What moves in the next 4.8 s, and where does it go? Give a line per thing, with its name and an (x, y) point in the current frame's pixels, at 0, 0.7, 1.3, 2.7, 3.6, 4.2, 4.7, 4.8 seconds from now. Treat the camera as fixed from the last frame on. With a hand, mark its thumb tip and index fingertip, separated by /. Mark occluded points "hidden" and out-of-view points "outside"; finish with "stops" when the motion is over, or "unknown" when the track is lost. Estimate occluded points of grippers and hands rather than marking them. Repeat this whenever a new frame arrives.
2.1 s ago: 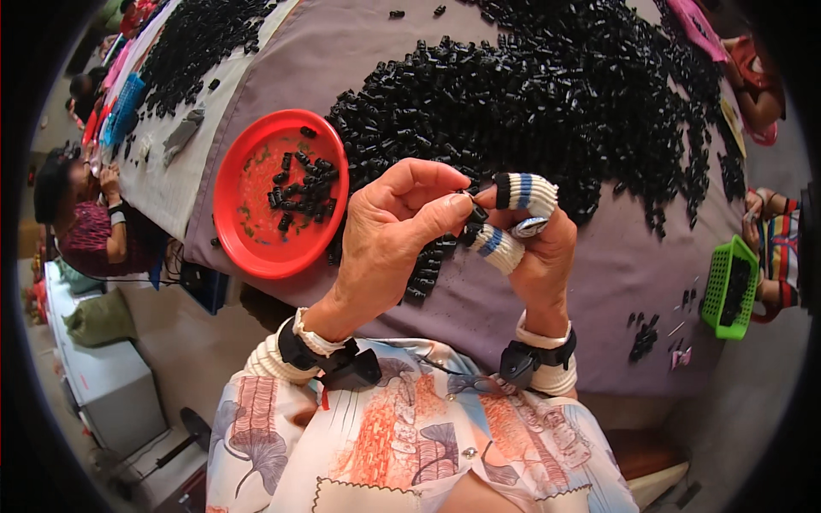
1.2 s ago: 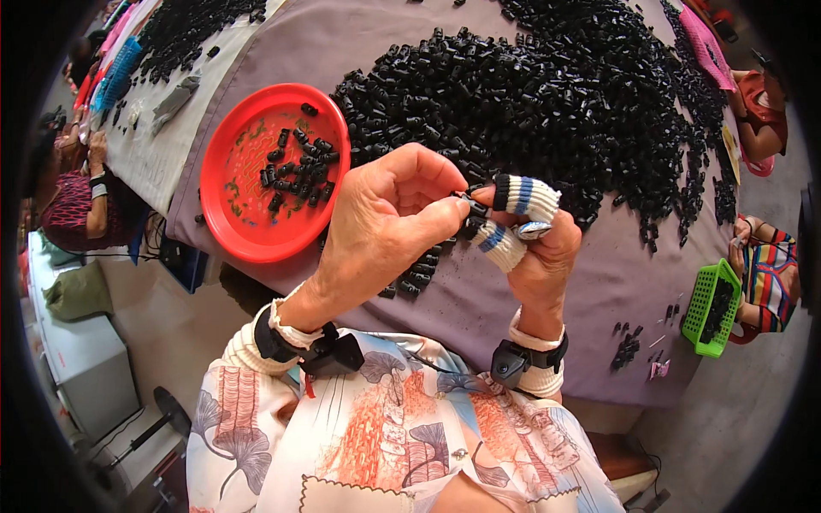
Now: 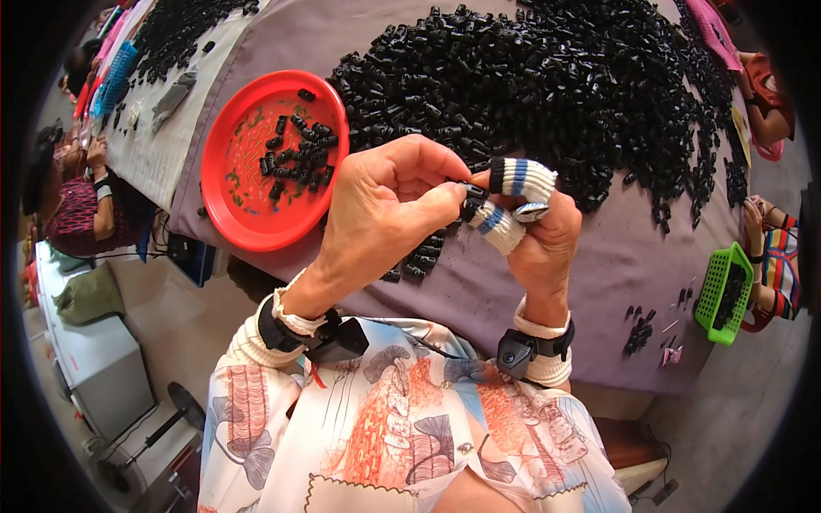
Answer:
small knife with tape-wrapped handle: (530, 212) (543, 205) (545, 188) (482, 201) (482, 204) (498, 198) stops
right hand: (464, 213)/(483, 184) (479, 213)/(488, 183) (493, 212)/(507, 187) (443, 237)/(476, 223) (444, 241)/(474, 224) (447, 236)/(473, 206) (452, 227)/(473, 182) (451, 228)/(471, 184)

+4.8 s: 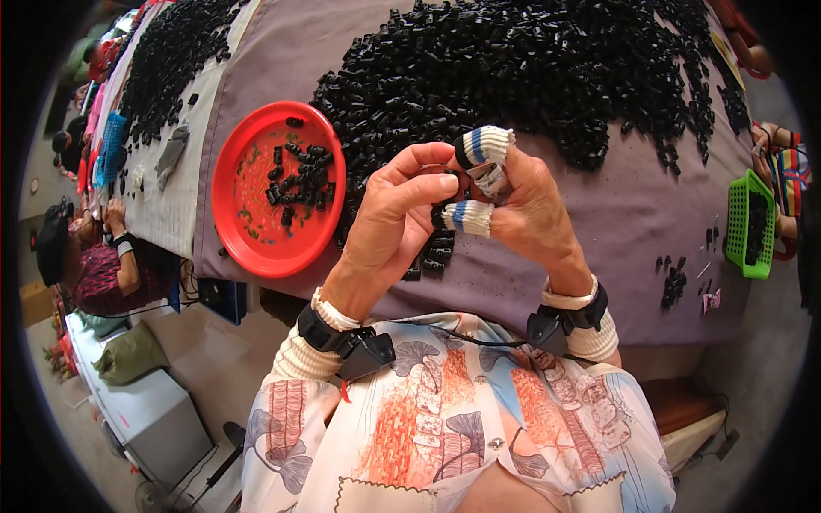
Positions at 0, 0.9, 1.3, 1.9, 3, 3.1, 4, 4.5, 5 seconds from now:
small black plastic part: (459, 183) (450, 186) (450, 188) (454, 181) (443, 177) (444, 178) (432, 168) (433, 177) (440, 180)
small knife with tape-wrapped handle: (490, 181) (474, 177) (472, 180) (474, 184) (499, 174) (497, 176) (486, 164) (471, 172) (466, 171)
left hand: (445, 178)/(452, 151) (431, 168)/(454, 156) (437, 170)/(455, 159) (438, 170)/(457, 162) (423, 167)/(442, 143) (424, 166)/(442, 142) (401, 164)/(423, 145) (409, 165)/(435, 149) (420, 165)/(448, 150)
right hand: (452, 214)/(461, 167) (444, 222)/(472, 191) (445, 223)/(476, 198) (450, 223)/(479, 206) (451, 209)/(470, 164) (450, 210)/(463, 161) (450, 183)/(450, 165) (440, 219)/(461, 188) (439, 216)/(469, 196)

